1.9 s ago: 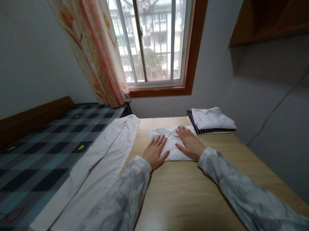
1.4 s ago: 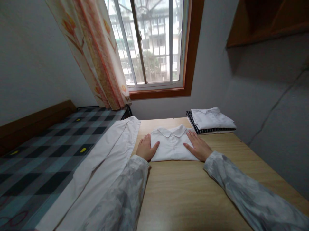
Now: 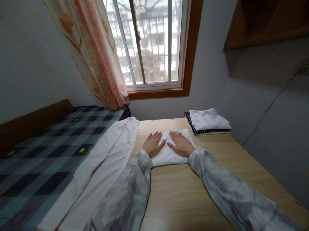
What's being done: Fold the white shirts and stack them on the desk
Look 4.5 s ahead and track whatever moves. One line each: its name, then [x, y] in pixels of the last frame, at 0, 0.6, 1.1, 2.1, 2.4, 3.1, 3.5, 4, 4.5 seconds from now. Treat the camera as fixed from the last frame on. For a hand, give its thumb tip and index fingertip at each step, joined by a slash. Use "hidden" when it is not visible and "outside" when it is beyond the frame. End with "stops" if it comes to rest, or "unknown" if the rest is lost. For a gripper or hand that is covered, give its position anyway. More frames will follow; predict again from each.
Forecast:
folded white collared shirt: [168, 148] [168, 148] [177, 156] [199, 146] [207, 125] [209, 119] stops
left hand: [165, 142]/[164, 134] [153, 142]/[150, 138] [163, 144]/[158, 142] [167, 141]/[166, 141] [168, 141]/[167, 142] [169, 143]/[168, 143] [169, 143]/[168, 143] [169, 143]/[168, 144] [165, 149]/[163, 144]
right hand: [168, 144]/[168, 134] [181, 140]/[187, 133] [188, 145]/[191, 134] [209, 143]/[205, 142] [214, 125]/[210, 125] unknown

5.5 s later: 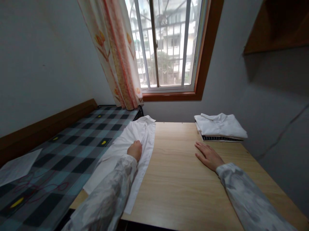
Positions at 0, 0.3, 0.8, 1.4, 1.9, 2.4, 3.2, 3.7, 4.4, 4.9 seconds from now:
white button-up shirt: [125, 146] [138, 152] [151, 149] [164, 161] [161, 159] [163, 159] [165, 162] [167, 162] [173, 166] [171, 162]
left hand: [141, 145]/[141, 146] [157, 146]/[158, 146] [174, 148]/[172, 148] [170, 153]/[165, 145] [159, 142]/[156, 140] [131, 137]/[123, 136] [142, 136]/[137, 136] [146, 128]/[144, 131] [171, 136]/[167, 134] [173, 136]/[171, 137]
right hand: [197, 153]/[194, 145] [197, 153]/[194, 145] [196, 152]/[194, 145] [180, 145]/[179, 139] [196, 141]/[195, 139] [208, 139]/[207, 134] [201, 138]/[200, 138] [193, 127]/[194, 129] [175, 132]/[181, 131] [178, 133]/[180, 133]

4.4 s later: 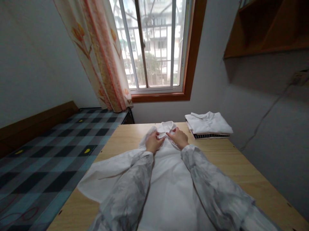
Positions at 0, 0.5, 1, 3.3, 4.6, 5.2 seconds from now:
right hand: [167, 133]/[173, 132] [171, 134]/[172, 134] [169, 133]/[168, 132] [165, 137]/[163, 135] stops

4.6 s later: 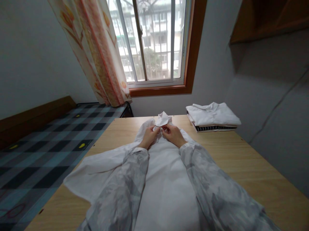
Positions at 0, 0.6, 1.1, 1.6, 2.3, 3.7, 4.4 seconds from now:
right hand: [162, 131]/[161, 128] [162, 128]/[163, 129] [161, 130]/[162, 128] [163, 132]/[164, 132] [171, 123]/[171, 125] [169, 129]/[169, 130] [167, 132]/[167, 132]

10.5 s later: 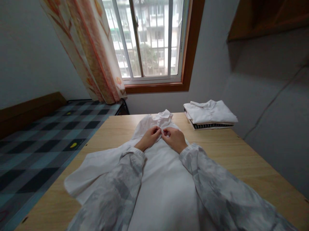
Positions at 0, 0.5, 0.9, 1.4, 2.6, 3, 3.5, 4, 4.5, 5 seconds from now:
white button-up shirt: [163, 167] [163, 167] [163, 167] [163, 167] [163, 167] [162, 166] [161, 163] [154, 151] [160, 153] [160, 155]
left hand: [163, 130]/[161, 134] [163, 131]/[161, 134] [162, 132]/[161, 134] [162, 132]/[161, 134] [164, 130]/[162, 132] [164, 130]/[162, 132] [156, 125]/[155, 128] [141, 135]/[137, 132] [155, 131]/[155, 131] [158, 136]/[158, 139]
right hand: [162, 133]/[163, 134] [163, 133]/[162, 134] [162, 133]/[161, 133] [163, 131]/[163, 133] [164, 132]/[164, 134] [164, 130]/[164, 133] [170, 146]/[166, 136] [170, 131]/[167, 125] [165, 130]/[167, 127] [170, 127]/[169, 127]

